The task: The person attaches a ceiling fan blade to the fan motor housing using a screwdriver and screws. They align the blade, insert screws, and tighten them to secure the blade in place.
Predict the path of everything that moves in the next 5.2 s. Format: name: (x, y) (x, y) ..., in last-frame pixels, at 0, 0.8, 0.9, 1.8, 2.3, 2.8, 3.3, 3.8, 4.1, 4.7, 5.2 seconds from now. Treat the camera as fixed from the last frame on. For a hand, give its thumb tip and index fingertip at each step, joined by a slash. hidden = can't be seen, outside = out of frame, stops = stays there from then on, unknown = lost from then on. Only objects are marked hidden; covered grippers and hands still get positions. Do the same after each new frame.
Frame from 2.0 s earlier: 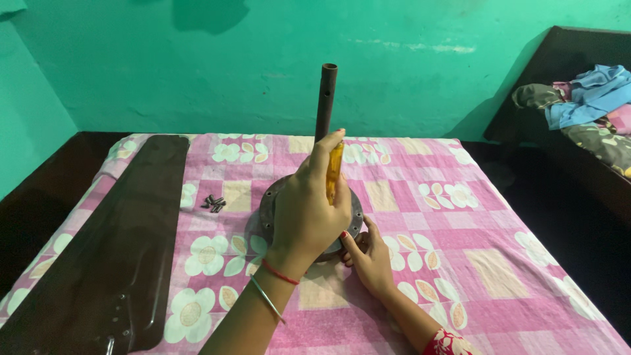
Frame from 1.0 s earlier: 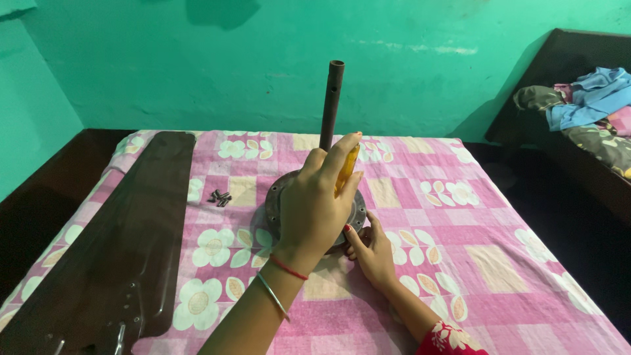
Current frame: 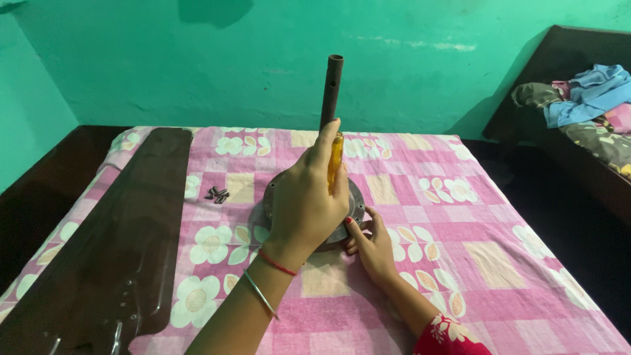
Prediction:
left hand: (345, 162)/(337, 117) (340, 166)/(330, 120) (338, 169)/(330, 120) (355, 175)/(354, 130) (360, 176)/(356, 128) (353, 176)/(353, 124) (351, 169)/(347, 124) (352, 173)/(346, 126) (349, 170)/(347, 125) (342, 169)/(338, 120) (347, 169)/(340, 120)
right hand: (350, 223)/(362, 207) (333, 199)/(334, 180) (331, 187)/(328, 172) (327, 193)/(326, 182) (324, 198)/(330, 177) (326, 194)/(328, 183) stops

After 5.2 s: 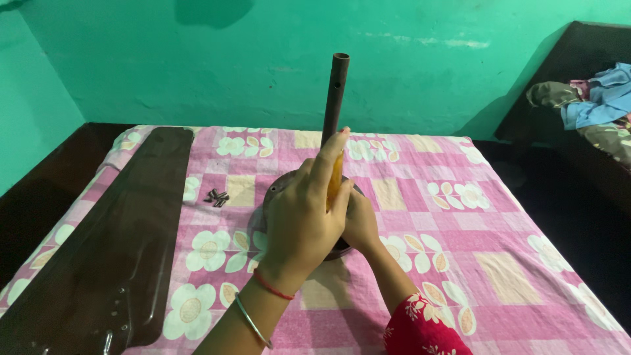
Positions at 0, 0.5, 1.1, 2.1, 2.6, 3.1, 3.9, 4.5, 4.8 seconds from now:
yellow-handled screwdriver: (333, 192) (320, 198) (271, 209) (265, 222) (268, 206) (266, 206) (256, 206) (239, 207) (207, 197)
small dark screw: hidden hidden (329, 250) (332, 235) (308, 199) (296, 193) (290, 196) (297, 202) (280, 201)
small metal washer: hidden hidden hidden hidden (306, 200) (295, 194) (290, 196) (272, 195) (232, 186)
left hand: (353, 182)/(345, 132) (344, 181)/(316, 130) (277, 185)/(243, 158) (266, 193)/(237, 163) (297, 205)/(295, 196) (289, 200)/(285, 190) (283, 202)/(284, 195) (269, 198)/(267, 193) (229, 190)/(230, 187)
right hand: (327, 204)/(330, 193) (337, 217)/(342, 200) (332, 254)/(333, 244) (338, 242)/(333, 232) (321, 194)/(311, 193) (309, 189)/(299, 195) (302, 193)/(291, 204) (306, 205)/(301, 197) (286, 206)/(281, 196)

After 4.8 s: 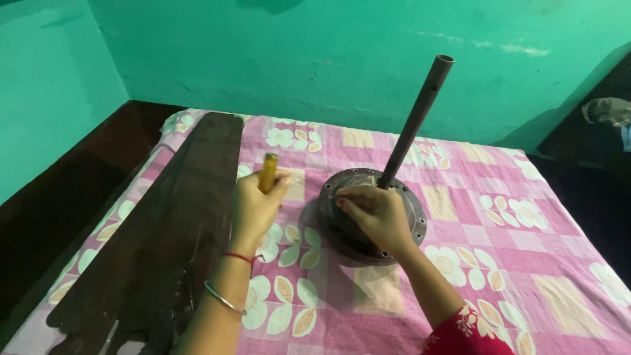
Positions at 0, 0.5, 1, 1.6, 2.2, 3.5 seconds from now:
yellow-handled screwdriver: (266, 185) (237, 220) (239, 223) (239, 224) (241, 220) (318, 186)
small dark screw: (337, 197) (275, 189) (259, 193) (256, 194) hidden hidden
small metal washer: (290, 177) hidden hidden (251, 205) stops
left hand: (288, 180)/(288, 177) (255, 198)/(254, 196) (245, 191)/(247, 195) (243, 189)/(244, 192) (247, 182)/(251, 189) (326, 187)/(317, 170)
right hand: (343, 203)/(339, 192) (285, 197)/(283, 188) (269, 198)/(261, 193) (262, 199)/(259, 195) (262, 205)/(255, 197) (424, 225)/(412, 236)

